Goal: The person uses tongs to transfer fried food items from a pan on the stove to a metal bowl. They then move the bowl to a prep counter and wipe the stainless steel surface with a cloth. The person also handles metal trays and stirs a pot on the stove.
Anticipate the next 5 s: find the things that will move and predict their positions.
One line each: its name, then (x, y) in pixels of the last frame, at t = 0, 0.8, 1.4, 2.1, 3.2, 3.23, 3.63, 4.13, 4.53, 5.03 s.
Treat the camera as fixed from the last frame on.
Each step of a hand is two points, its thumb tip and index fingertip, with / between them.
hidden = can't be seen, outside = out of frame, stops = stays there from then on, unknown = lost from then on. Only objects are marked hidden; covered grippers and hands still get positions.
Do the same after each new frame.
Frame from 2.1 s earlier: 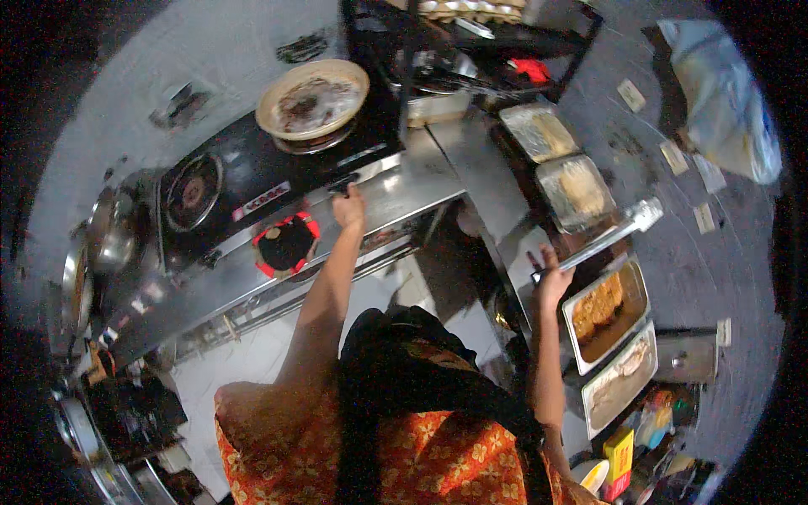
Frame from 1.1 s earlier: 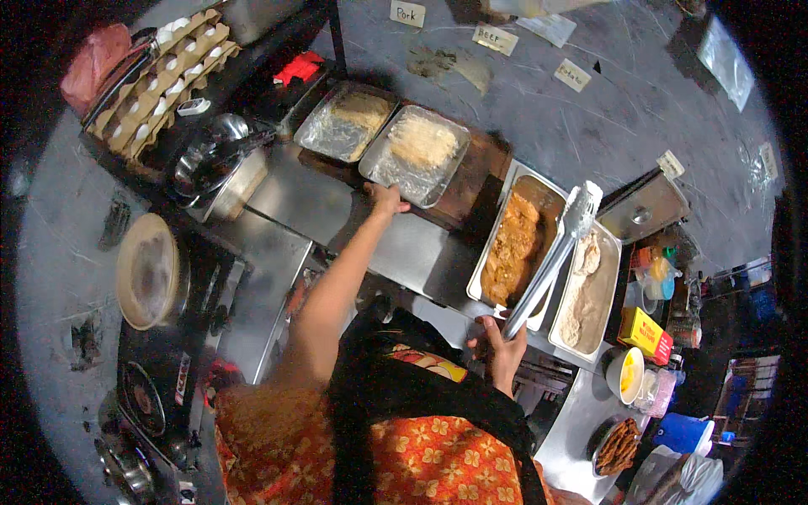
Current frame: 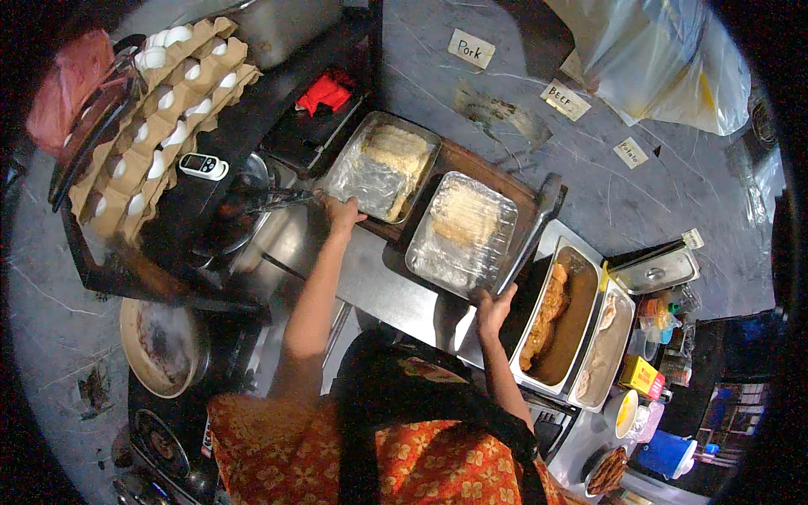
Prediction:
metal tongs: (530, 237) (531, 252) (533, 256) (565, 231) (574, 270) (570, 270) (541, 275) (530, 276) (613, 344) (646, 378)
plastic-wrapped metal tray with yellowish strips: (381, 167) (359, 125) (336, 99) stops
plastic-wrapped metal tray with pale strips: (462, 235) (463, 244) (465, 245) (427, 215) (265, 160) (263, 160) (265, 144) (251, 146) (250, 144) (273, 165)
left hand: (353, 198)/(336, 187) (359, 168)/(358, 159) (372, 141)/(363, 140) (367, 250)/(382, 244) (225, 188)/(239, 180) (225, 185)/(238, 178) (216, 174)/(223, 171) (210, 170)/(214, 171) (208, 168)/(210, 170) (467, 301)/(466, 281)
right hand: (480, 291)/(506, 281) (484, 303)/(505, 296) (483, 305)/(498, 298) (498, 280)/(503, 274) (512, 327)/(520, 322) (510, 328)/(519, 324) (489, 332)/(497, 325) (489, 346)/(506, 344) (552, 376)/(563, 378) (591, 396)/(600, 398)

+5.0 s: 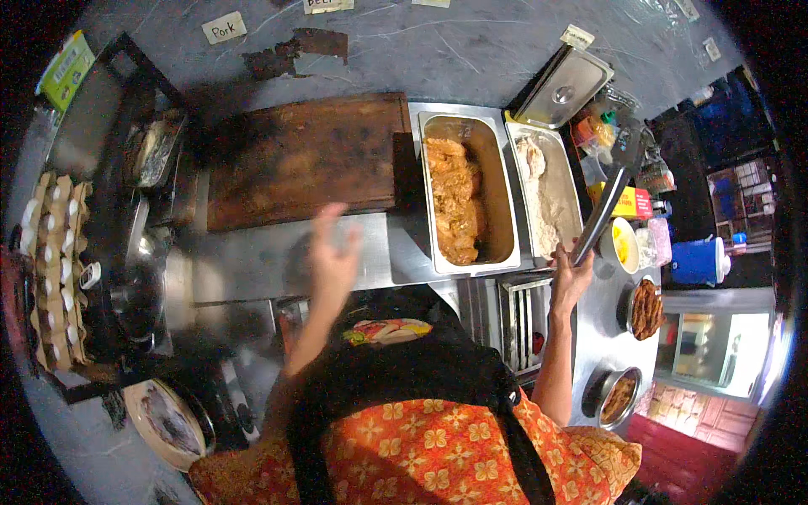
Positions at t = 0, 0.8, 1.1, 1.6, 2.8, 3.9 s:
metal tongs: (611, 193) (609, 178) (608, 183) (586, 185) (600, 182) (577, 158)
steel pan of marinated meat: (468, 192) (409, 185) (281, 173) (284, 199) (471, 135) (482, 135)
left hand: (348, 232)/(335, 215) (363, 206)/(358, 192) (248, 204)/(241, 194) (236, 234)/(233, 224) (454, 132)/(440, 129) (302, 350)/(287, 345)
right hand: (561, 244)/(574, 240) (580, 228)/(589, 228) (579, 231)/(590, 230) (570, 234)/(573, 228) (588, 237)/(595, 227) (554, 231)/(564, 220)

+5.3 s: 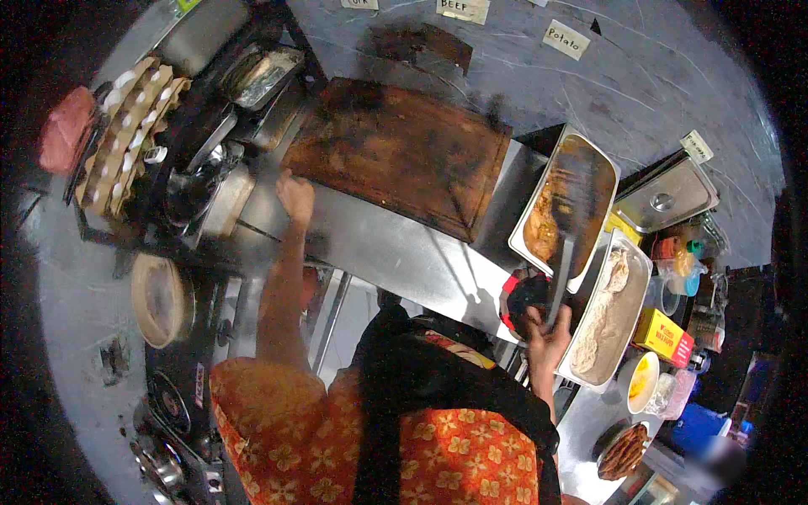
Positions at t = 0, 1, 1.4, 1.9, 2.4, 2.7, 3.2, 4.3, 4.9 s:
metal tongs: (564, 252) (497, 208) (486, 195) (485, 265) (538, 364) (565, 412) (661, 361) (650, 312) (498, 131)
steel pan of marinated meat: (567, 206) (567, 206) (567, 206) (567, 206) (567, 206) (567, 206) (570, 207) (344, 125) (336, 108)
steel pan of flour: (607, 309) (607, 309) (607, 309) (607, 309) (607, 309) (607, 309) (605, 314) (569, 299) (415, 145)
wooden cutting board: (398, 154) (407, 153) (405, 151) (470, 172) stops
left hand: (300, 176)/(292, 167) (312, 133)/(303, 141) (315, 128)/(307, 135) (435, 162)/(440, 147) (481, 218)/(488, 197) (488, 241)/(496, 219) (532, 197)/(521, 181) (297, 148)/(300, 129) (297, 117)/(294, 100)
right hand: (533, 314)/(546, 308) (470, 263)/(487, 256) (460, 246)/(481, 236) (450, 331)/(474, 324) (478, 397)/(493, 403) (507, 420)/(516, 422) (610, 383)/(615, 383) (586, 359)/(594, 348) (445, 198)/(454, 183)

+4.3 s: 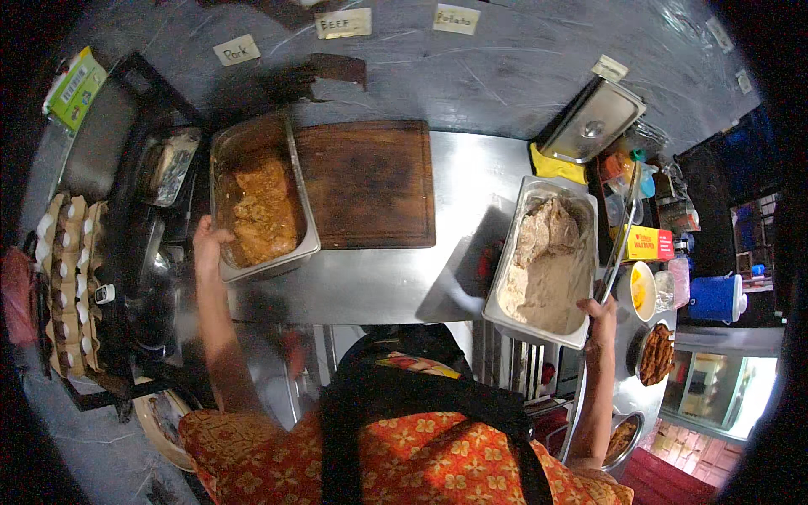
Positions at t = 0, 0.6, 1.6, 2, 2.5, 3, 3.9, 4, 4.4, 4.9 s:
metal tongs: (622, 234) (412, 136) (598, 274) (617, 326) (614, 332) (600, 337) (581, 383) (576, 392) (574, 404) (588, 369)
steel pan of marinated meat: (263, 193) (250, 178) (268, 166) stops
steel pan of flour: (545, 260) (340, 184) (356, 154) stops
round red and black cloth: (490, 263) (490, 263) (506, 276) (492, 246) (477, 157) (498, 223) (470, 209) (490, 245) (563, 286) (416, 258)
left hand: (229, 235)/(223, 214) (215, 203)/(205, 186) (517, 297)/(528, 279) (511, 270)/(518, 250) (500, 175)/(496, 156) (527, 240)/(528, 212) (506, 222)/(506, 200) (522, 259)/(524, 234) (571, 307)/(587, 294) (444, 281)/(447, 257)
right hand: (584, 302)/(586, 289) (389, 222)/(391, 204) (555, 320)/(552, 322) (578, 353)/(574, 357) (572, 354)/(568, 358) (557, 354)/(551, 359) (540, 392)/(535, 395) (536, 399)/(531, 402) (533, 407)/(530, 410) (549, 390)/(546, 393)

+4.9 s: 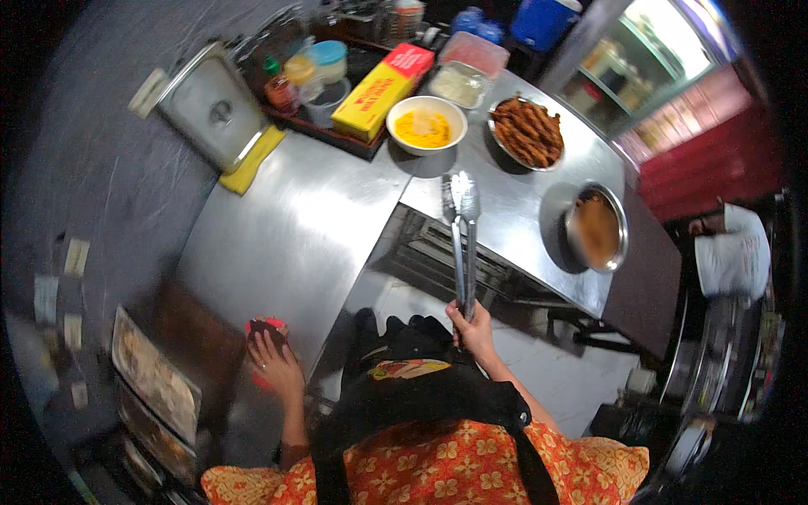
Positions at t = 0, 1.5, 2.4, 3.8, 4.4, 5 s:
metal tongs: (463, 246) (458, 220) (554, 292) (565, 332) (569, 339) (569, 349)
round red and black cloth: (266, 347) (221, 238) (248, 300) (485, 208) (495, 210) (499, 211)
left hand: (285, 346)/(266, 332) (237, 229)/(221, 219) (252, 285)/(230, 279) (495, 211)/(502, 195) (500, 212)/(506, 197) (506, 218)/(511, 203)
right hand: (450, 309)/(454, 310) (439, 282)/(446, 284) (517, 341)/(518, 343) (518, 352)/(514, 354) (518, 358)/(514, 359) (521, 366)/(516, 367)

